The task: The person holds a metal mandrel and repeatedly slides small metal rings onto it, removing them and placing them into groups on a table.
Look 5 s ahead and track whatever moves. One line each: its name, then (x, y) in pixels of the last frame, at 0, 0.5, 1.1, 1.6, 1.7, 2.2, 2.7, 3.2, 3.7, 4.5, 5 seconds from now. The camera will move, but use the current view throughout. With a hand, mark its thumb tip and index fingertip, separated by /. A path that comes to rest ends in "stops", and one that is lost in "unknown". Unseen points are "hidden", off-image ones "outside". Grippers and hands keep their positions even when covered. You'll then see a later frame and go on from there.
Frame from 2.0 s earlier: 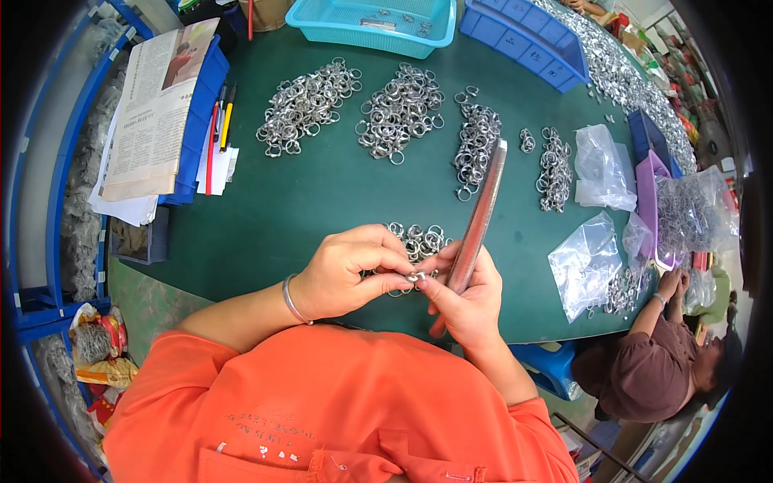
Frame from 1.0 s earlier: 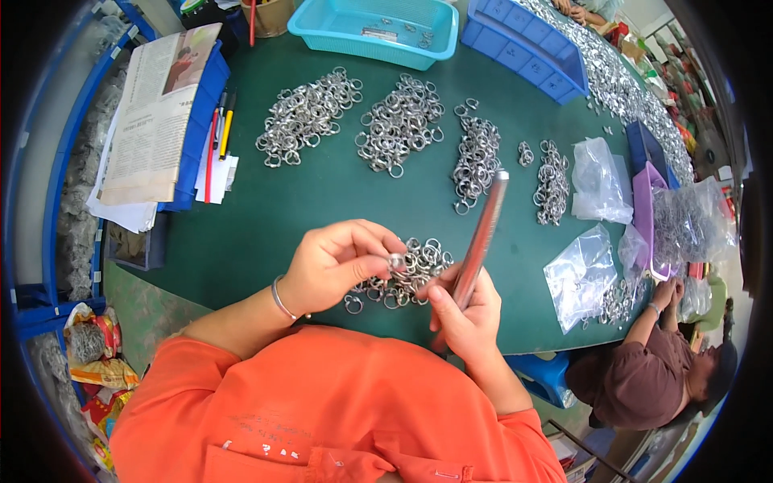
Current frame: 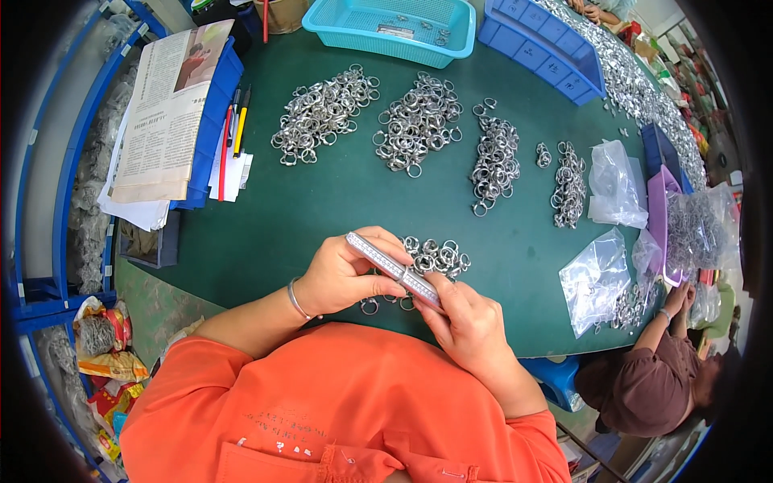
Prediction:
tapered metal ring mandrel: (408, 278) (415, 284) (408, 280) (434, 286) (463, 281) (487, 285) (457, 266) (457, 247) (480, 249) (453, 261) (463, 258)
small silver ring: (402, 274) (379, 248) (380, 257) (373, 223) (369, 191) (391, 170) stops
small silver ring: hidden hidden hidden hidden hidden hidden (391, 261) (407, 279) (411, 282) (418, 287) (418, 289)
small silver ring: hidden hidden hidden hidden hidden hidden (398, 266) (413, 280) (424, 277) (425, 290) (423, 294)
left hand: (398, 290)/(408, 262) (377, 257)/(385, 237) (377, 273)/(384, 245) (378, 245)/(387, 224) (373, 206)/(375, 187) (380, 205)/(382, 192) (385, 267)/(389, 253) (399, 278)/(407, 257) (412, 299)/(421, 271) stops
right hand: (422, 302)/(432, 276) (423, 315)/(426, 286) (424, 306)/(430, 276) (440, 313)/(447, 286) (458, 310)/(466, 288) (477, 306)/(488, 289) (444, 302)/(456, 279) (422, 287)/(437, 261) (432, 283)/(449, 262) (423, 302)/(427, 271) (429, 297)/(434, 272)

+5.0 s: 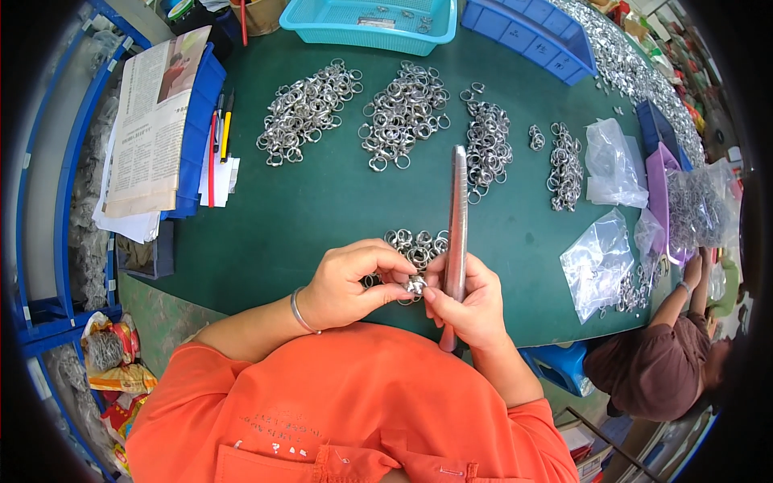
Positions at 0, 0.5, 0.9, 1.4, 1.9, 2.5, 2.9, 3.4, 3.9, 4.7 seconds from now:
tapered metal ring mandrel: (457, 249) (445, 254) (460, 247) (468, 243) (463, 253) (435, 269) (448, 258) (483, 249) (497, 269) (497, 269)
small silver ring: (413, 284) (407, 279) (412, 277) (411, 283) (412, 293) (410, 293) (408, 293) (392, 281) (414, 287) (402, 337)
small silver ring: (418, 289) (412, 292) (415, 289) (419, 284) (419, 304) (417, 299) (416, 296) (400, 289) (420, 294) hidden
left hand: (406, 291)/(411, 267) (398, 287)/(402, 269) (399, 285)/(397, 267) (407, 286)/(412, 268) (405, 301)/(411, 279) (407, 300)/(407, 289) (405, 294)/(405, 286) (399, 287)/(398, 282) (410, 278)/(412, 273) (413, 349)/(387, 337)
right hand: (425, 291)/(428, 265) (420, 303)/(419, 280) (423, 288)/(435, 270) (425, 287)/(444, 270) (424, 315)/(435, 287) (416, 312)/(427, 293) (420, 305)/(431, 282) (478, 281)/(490, 262) (438, 306)/(445, 280) (411, 356)/(425, 337)

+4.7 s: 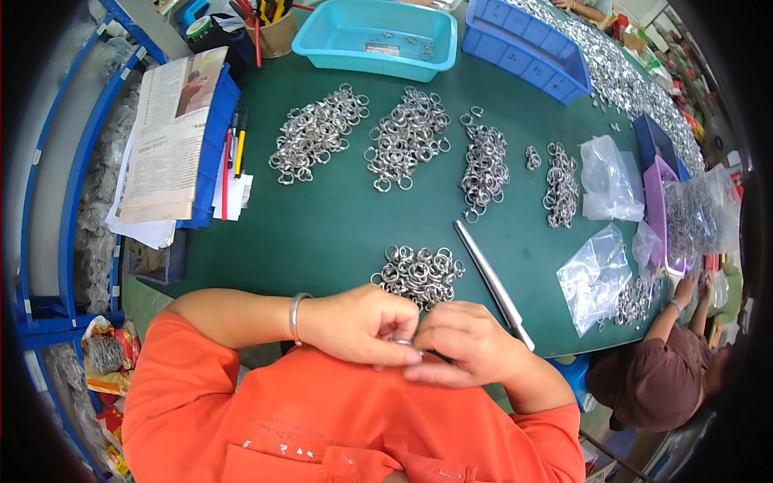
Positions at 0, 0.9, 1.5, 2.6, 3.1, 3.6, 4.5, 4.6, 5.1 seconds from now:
tapered metal ring mandrel: (494, 284) (494, 284) (494, 284) (494, 284) (494, 284) (494, 284) (504, 279) (494, 278) (460, 282)
small silver ring: (402, 344) (422, 320) (422, 312) (382, 310) (394, 324) (374, 277) (386, 263) (387, 265) (375, 254)
left hand: (412, 356)/(389, 344) (415, 321)/(412, 311) (413, 314)/(424, 301) (379, 303)/(385, 295) (389, 320)/(395, 314) (368, 274)/(378, 265) (376, 270)/(387, 249) (382, 283)/(391, 254) (365, 249)/(381, 239)
right hand: (410, 363)/(424, 345) (438, 350)/(436, 331) (434, 334)/(437, 318) (440, 342)/(447, 324) (435, 343)/(442, 324) (440, 337)/(443, 320) (502, 309)/(493, 293) (490, 311)/(483, 293) (458, 316)/(454, 298)

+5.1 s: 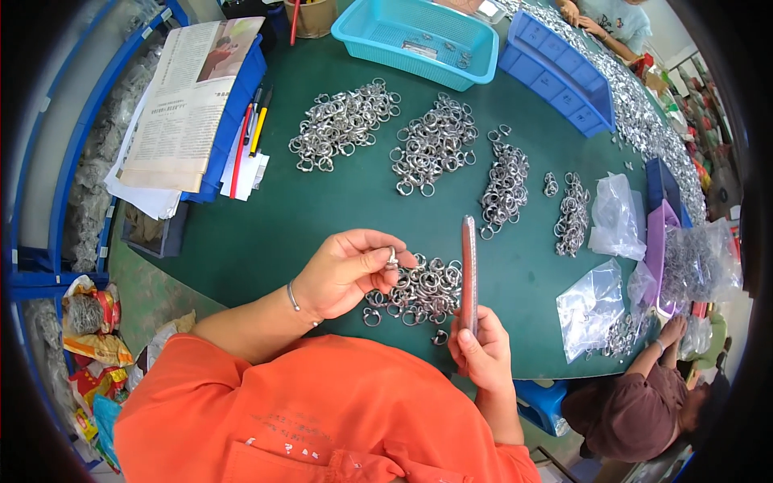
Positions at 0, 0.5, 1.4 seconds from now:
tapered metal ring mandrel: (469, 297) (465, 294) (432, 298)
small silver ring: (391, 258) (388, 253) (385, 241)
left hand: (382, 252)/(400, 244) (378, 249)/(388, 240) (379, 249)/(391, 223)
right hand: (462, 330)/(459, 311) (460, 327)/(455, 310) (447, 334)/(452, 308)

